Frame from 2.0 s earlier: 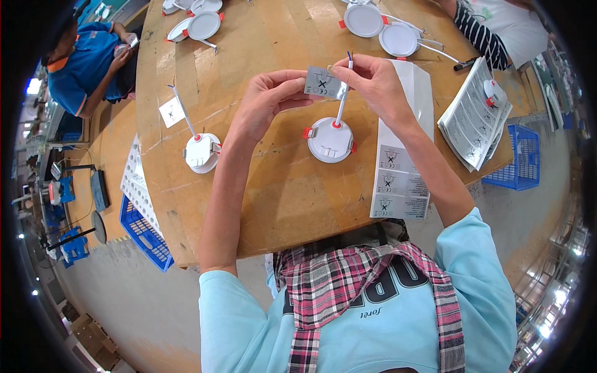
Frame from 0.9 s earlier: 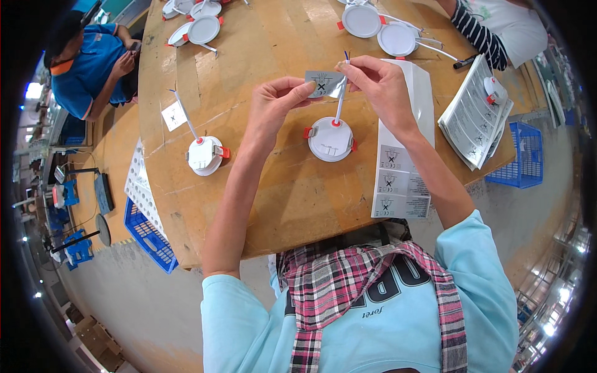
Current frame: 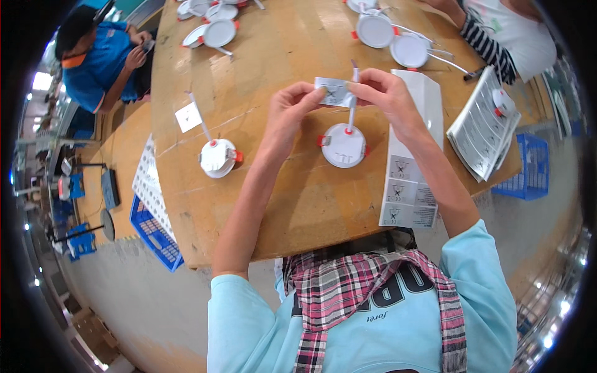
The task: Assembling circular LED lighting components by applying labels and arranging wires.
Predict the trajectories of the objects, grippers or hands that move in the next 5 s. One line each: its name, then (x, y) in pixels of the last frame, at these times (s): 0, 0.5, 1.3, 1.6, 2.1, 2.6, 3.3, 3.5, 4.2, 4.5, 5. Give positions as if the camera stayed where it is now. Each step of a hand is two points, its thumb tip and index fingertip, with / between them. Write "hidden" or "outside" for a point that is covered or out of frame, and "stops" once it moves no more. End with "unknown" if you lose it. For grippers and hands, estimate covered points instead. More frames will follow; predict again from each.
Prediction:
white round LED downlight with wire: (343, 145) (343, 145) (343, 145) (343, 145) (307, 134) (244, 129) stops
silver printed label: (334, 92) (345, 92) (331, 89) (335, 88) (292, 79) (222, 85) stops
white round LED downlight with wire: (409, 50) (409, 50) (409, 50) (409, 50) (409, 50) (402, 49) (359, 106) (326, 110) (338, 146) (341, 141) (340, 149)
left hand: (319, 90)/(326, 95) (327, 90)/(333, 95) (297, 87)/(316, 88) (307, 112)/(308, 102) (318, 147)/(300, 115) (323, 144)/(313, 113) (347, 100)/(358, 90) (339, 116)/(319, 95) (352, 152)/(340, 124) (354, 149)/(338, 122) (352, 161)/(337, 125)
right hand: (352, 85)/(349, 86) (355, 89)/(356, 95) (346, 87)/(346, 95) (349, 87)/(346, 94) (354, 80)/(351, 80) (403, 55)/(414, 39) (379, 109)/(375, 92) (371, 113)/(367, 92) (368, 68)/(359, 82) (373, 60)/(360, 60) (417, 57)/(404, 49)

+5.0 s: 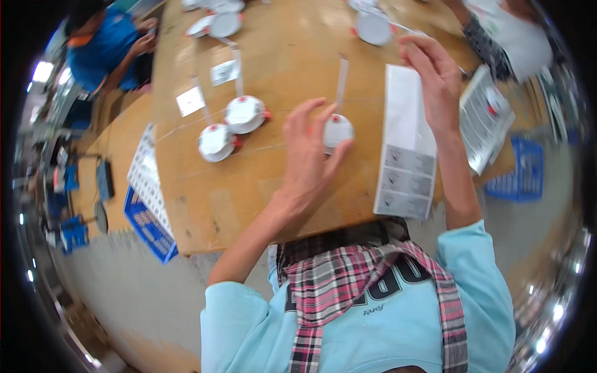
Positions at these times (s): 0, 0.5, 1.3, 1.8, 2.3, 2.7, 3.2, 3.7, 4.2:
silver printed label: (409, 160) (409, 160) (396, 149) (397, 142) (398, 148) (397, 150) (399, 149) stops
white label backing sheet: (409, 140) (408, 145) (400, 131) (397, 116) (397, 129) (399, 131) (404, 130) (407, 131) (410, 129)
left hand: (348, 146)/(334, 110) (389, 160)/(378, 131) (386, 127)/(387, 132) (384, 121)/(390, 127) (388, 122)/(391, 122) (389, 125)/(393, 124) (393, 124)/(396, 124) stops
right hand: (411, 49)/(399, 42) (422, 150)/(422, 142) (405, 148)/(409, 138) (401, 141)/(407, 131) (398, 140)/(403, 131) (399, 141)/(408, 137) (402, 144)/(413, 139) (405, 146)/(417, 142) (407, 147)/(416, 141)

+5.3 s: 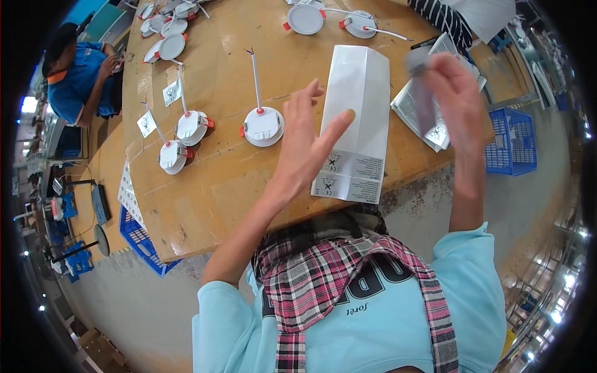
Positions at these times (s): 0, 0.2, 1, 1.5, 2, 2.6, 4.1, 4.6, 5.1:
white round LED downlight with wire: (263, 126) (263, 126) (270, 134) (269, 136) (269, 136) (269, 136) (278, 134) (284, 144) (284, 144)
silver printed label: (422, 89) (356, 129) (308, 103) (276, 91) (272, 85) (275, 84) (298, 85) (290, 93) (282, 104)
left hand: (345, 118)/(320, 88) (345, 118)/(334, 109) (287, 136)/(248, 109) (253, 87)/(255, 89) (248, 82)/(253, 83) (251, 82)/(257, 82) (293, 138)/(271, 114) (273, 121)/(261, 107) (297, 87)/(312, 73)
right hand: (428, 71)/(425, 67) (349, 111)/(347, 97) (330, 90)/(332, 92) (290, 79)/(297, 81) (284, 74)/(290, 72) (289, 72)/(293, 72) (284, 72)/(298, 73) (288, 84)/(300, 80) (286, 100)/(291, 92)

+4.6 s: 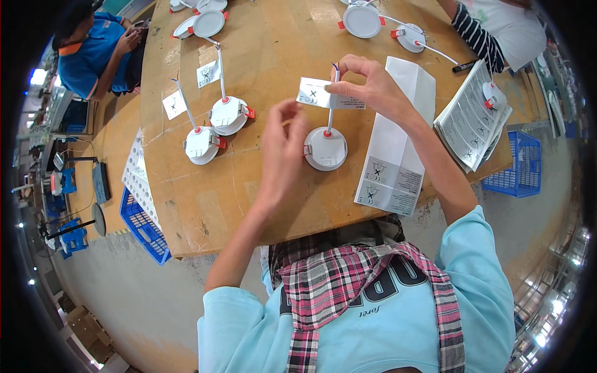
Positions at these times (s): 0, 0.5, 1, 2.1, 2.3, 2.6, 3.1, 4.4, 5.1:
silver printed label: (330, 95) (321, 105) (322, 97) (324, 86) stops
left hand: (310, 121)/(298, 105) (337, 90)/(350, 79) (324, 83)/(330, 83) (309, 79)/(317, 80) (308, 80)/(317, 80) (308, 80)/(317, 79) (306, 80)/(316, 79) (308, 78)/(317, 83) (304, 88)/(318, 88)
right hand: (331, 87)/(341, 85) (330, 103)/(335, 95) (336, 97)/(340, 87) (339, 79)/(339, 75) (340, 79)/(339, 74) unknown

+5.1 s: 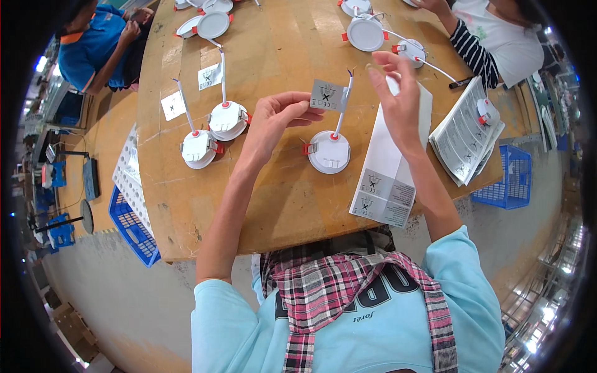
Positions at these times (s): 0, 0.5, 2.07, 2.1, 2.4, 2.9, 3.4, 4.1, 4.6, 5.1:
silver printed label: (328, 96) (327, 96) (336, 96) (336, 96) (343, 105) (350, 107) (339, 106) (336, 102) (337, 109) (338, 108)
left hand: (305, 98)/(318, 98) (311, 108)/(316, 106) (318, 108)/(315, 105) (323, 108)/(319, 103) (332, 106)/(328, 102) (336, 110)/(332, 104) (336, 111)/(332, 109) (325, 101)/(323, 106) (331, 104)/(332, 109) (333, 97)/(332, 101)
right hand: (368, 71)/(371, 63) (341, 101)/(341, 96) (342, 107)/(341, 101) (345, 107)/(343, 101) (353, 108)/(351, 104) (352, 105)/(358, 107) (344, 107)/(347, 106) (342, 110)/(347, 111) (346, 99)/(349, 104) (345, 101)/(346, 106)

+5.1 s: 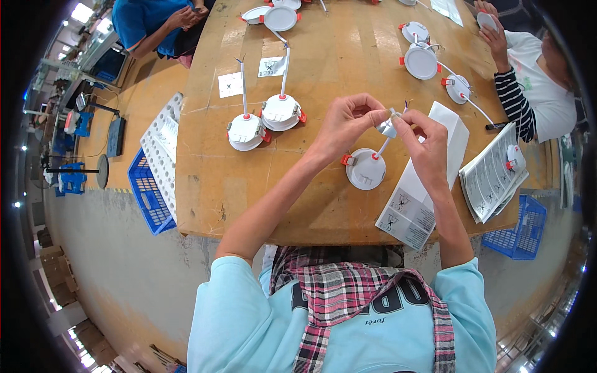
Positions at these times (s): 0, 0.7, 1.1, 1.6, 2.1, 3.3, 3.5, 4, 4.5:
silver printed label: (389, 126) (389, 126) (370, 113) (373, 110) (375, 108) stops
left hand: (387, 115)/(384, 118) (365, 98)/(366, 102) (360, 96)/(360, 99) (358, 94)/(361, 98) (359, 94)/(361, 98) (358, 96)/(365, 99) (358, 96)/(367, 99) (357, 87)/(370, 100) (366, 99)/(371, 104)
right hand: (398, 121)/(396, 125) (411, 146)/(412, 149) (419, 123)/(414, 115) (389, 108)/(389, 107) (392, 105)/(391, 106) stops

